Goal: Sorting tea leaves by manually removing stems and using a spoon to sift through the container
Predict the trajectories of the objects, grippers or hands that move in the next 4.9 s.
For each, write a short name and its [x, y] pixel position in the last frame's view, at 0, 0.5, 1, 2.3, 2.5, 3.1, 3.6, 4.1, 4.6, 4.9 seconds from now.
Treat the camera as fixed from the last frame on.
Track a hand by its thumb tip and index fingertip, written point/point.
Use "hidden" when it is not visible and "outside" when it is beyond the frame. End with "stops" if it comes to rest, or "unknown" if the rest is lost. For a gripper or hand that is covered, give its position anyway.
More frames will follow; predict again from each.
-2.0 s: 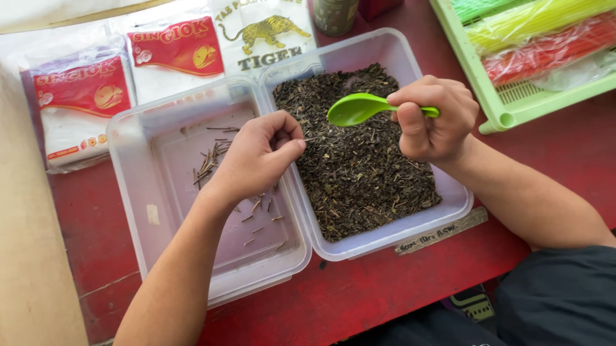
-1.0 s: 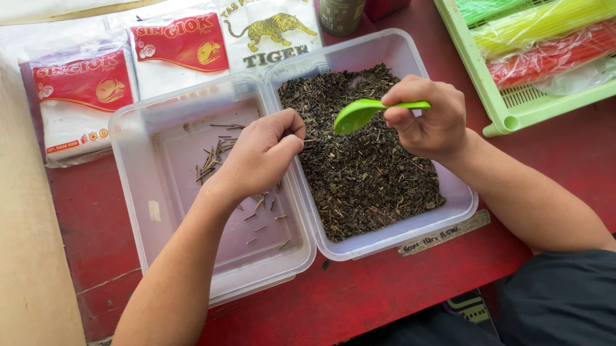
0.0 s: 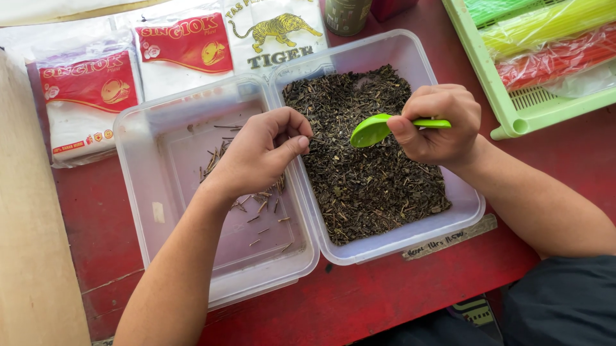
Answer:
green plastic spoon: [386, 125] [384, 126] [388, 119] [376, 115] [378, 126] [386, 111] [383, 104] [386, 117] [395, 106] [400, 98]
left hand: [305, 139]/[311, 140] [305, 152]/[308, 143] [242, 147]/[237, 165] [297, 145]/[285, 149] [308, 145]/[286, 148] [316, 149]/[286, 148] [314, 149]/[285, 147] [314, 149]/[287, 148] [308, 143]/[287, 147] [305, 143]/[287, 146]
right hand: [389, 117]/[407, 120] [386, 119]/[406, 121] [400, 113]/[394, 98] [388, 116]/[380, 104] [388, 114]/[376, 102] [393, 95]/[393, 96] [386, 86]/[395, 93] [392, 97]/[398, 101] [407, 86]/[408, 93] [401, 85]/[406, 83]

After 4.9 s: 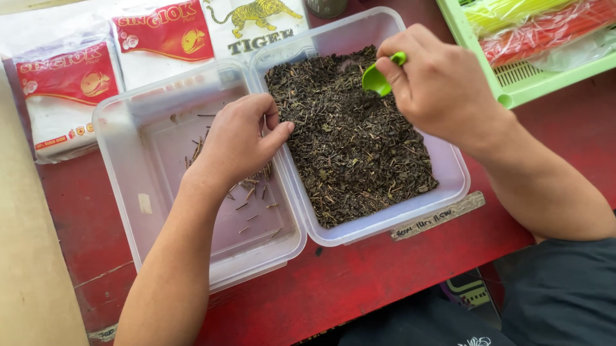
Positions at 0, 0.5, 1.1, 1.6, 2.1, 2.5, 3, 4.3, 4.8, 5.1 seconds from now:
green plastic spoon: [380, 76] [394, 78] [386, 67] [394, 121] [371, 118] [364, 79] [335, 91] [316, 81] [329, 74] [336, 77]
left hand: [288, 126]/[269, 130] [281, 124]/[267, 129] [282, 125]/[267, 131] [290, 126]/[270, 128] [290, 122]/[270, 127] [283, 117]/[265, 129] [280, 112]/[262, 127] stops
right hand: [380, 62]/[386, 60] [393, 83]/[414, 89] [381, 54]/[405, 62] [388, 119]/[407, 121] [355, 93]/[379, 112] [354, 43]/[364, 58] [329, 88]/[338, 81] [335, 91]/[315, 75] [348, 74]/[335, 65] [352, 74]/[342, 67]

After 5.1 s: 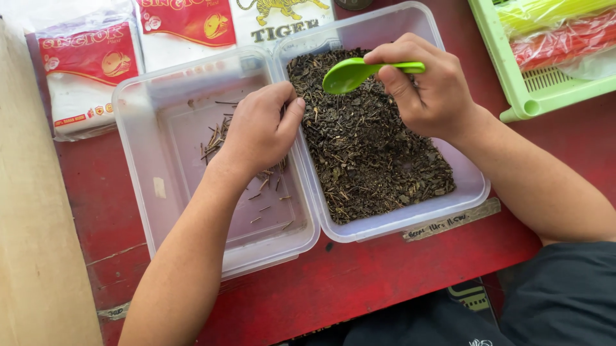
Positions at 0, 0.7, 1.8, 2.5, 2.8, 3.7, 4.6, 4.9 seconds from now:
green plastic spoon: [364, 70] [352, 76] [376, 96] [376, 95] [388, 81] [396, 71] [387, 74] [386, 74]
left hand: [300, 101]/[285, 115] [301, 103]/[285, 116] [332, 136]/[334, 126] [340, 137]/[344, 133] [343, 119]/[347, 117] [337, 109]/[340, 112] [348, 124]/[340, 122] [353, 129]/[343, 130]
right hand: [382, 68]/[370, 60] [368, 76]/[355, 66] [391, 84]/[377, 85] [392, 83]/[378, 84] [412, 70]/[394, 70] [415, 65]/[405, 60] [403, 69]/[396, 62] [402, 67]/[396, 62]

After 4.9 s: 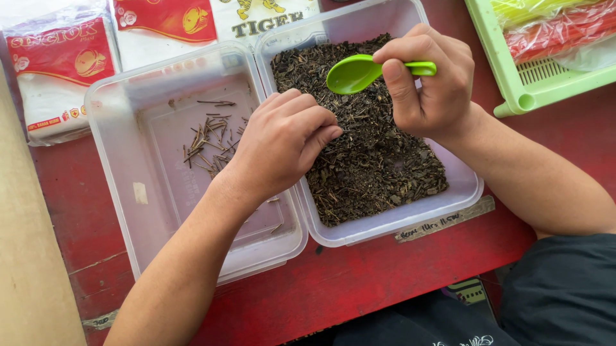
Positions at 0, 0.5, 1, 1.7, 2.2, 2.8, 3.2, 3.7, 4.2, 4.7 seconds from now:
green plastic spoon: [372, 70] [374, 79] [369, 78] [368, 76] [371, 100] [390, 80] [378, 100] [395, 67] [386, 74] [379, 81]
left hand: [339, 129]/[329, 129] [321, 102]/[319, 104] [277, 95]/[260, 112] [225, 133]/[198, 151] [292, 124]/[279, 130] [309, 117]/[285, 130] [306, 114]/[277, 132] [307, 115]/[280, 134] [311, 118]/[283, 133] [312, 119]/[283, 132]
right hand: [388, 63]/[382, 57] [388, 71]/[381, 67] [381, 61]/[376, 65] [382, 60]/[375, 63] [386, 90]/[376, 89] [401, 45]/[399, 59] [391, 90]/[383, 91] [415, 50]/[409, 57] [396, 39]/[395, 50] [383, 46]/[386, 60]

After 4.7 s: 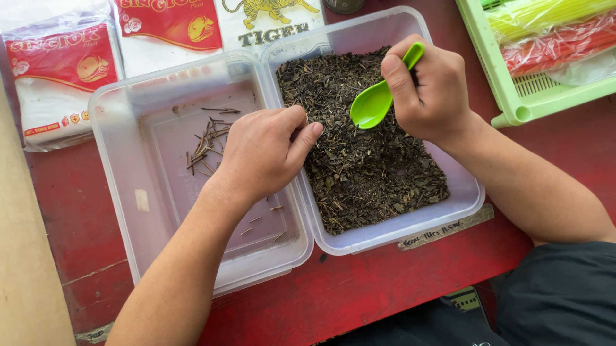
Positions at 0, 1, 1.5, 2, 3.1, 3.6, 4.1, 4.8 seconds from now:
green plastic spoon: [385, 91] [383, 96] [379, 96] [384, 94] [348, 151] [377, 87] [361, 70] [374, 71]
short pale tea stem: hidden [341, 140] [345, 140] [321, 114] hidden hidden hidden hidden
left hand: [318, 127]/[289, 140] [325, 132]/[304, 142] [355, 149]/[328, 151] [316, 119]/[307, 129] [299, 127]/[282, 137] [289, 136]/[279, 111] [288, 134]/[280, 111] [285, 122]/[280, 101]
right hand: [389, 58]/[391, 71] [393, 57]/[387, 77] [386, 59]/[386, 78] [394, 66]/[389, 74] [350, 144]/[340, 143] [383, 62]/[379, 69] [364, 40]/[361, 52] [387, 68]/[379, 60]

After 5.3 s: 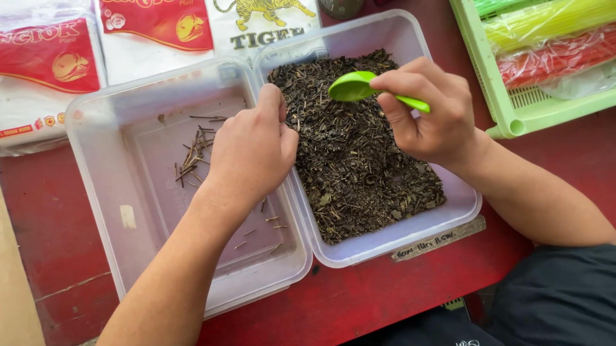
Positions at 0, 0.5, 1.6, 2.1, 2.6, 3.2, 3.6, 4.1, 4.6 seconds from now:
green plastic spoon: [371, 87] [372, 117] [338, 99] [326, 95] [334, 101] [369, 106] [371, 108] stops
left hand: [279, 131]/[277, 118] [278, 128]/[280, 118] [283, 120]/[280, 117] [277, 128]/[278, 118] [277, 129]/[280, 117] [280, 123]/[282, 127] [328, 139]/[319, 145] [319, 141]/[315, 145] [335, 142]/[317, 145]
right hand: [383, 95]/[376, 83] [384, 125]/[378, 114] [359, 109]/[341, 85] [345, 99]/[326, 80] [349, 89]/[334, 88] [387, 83]/[371, 91] [389, 86]/[373, 91] [389, 92]/[376, 93] [394, 88]/[380, 89]

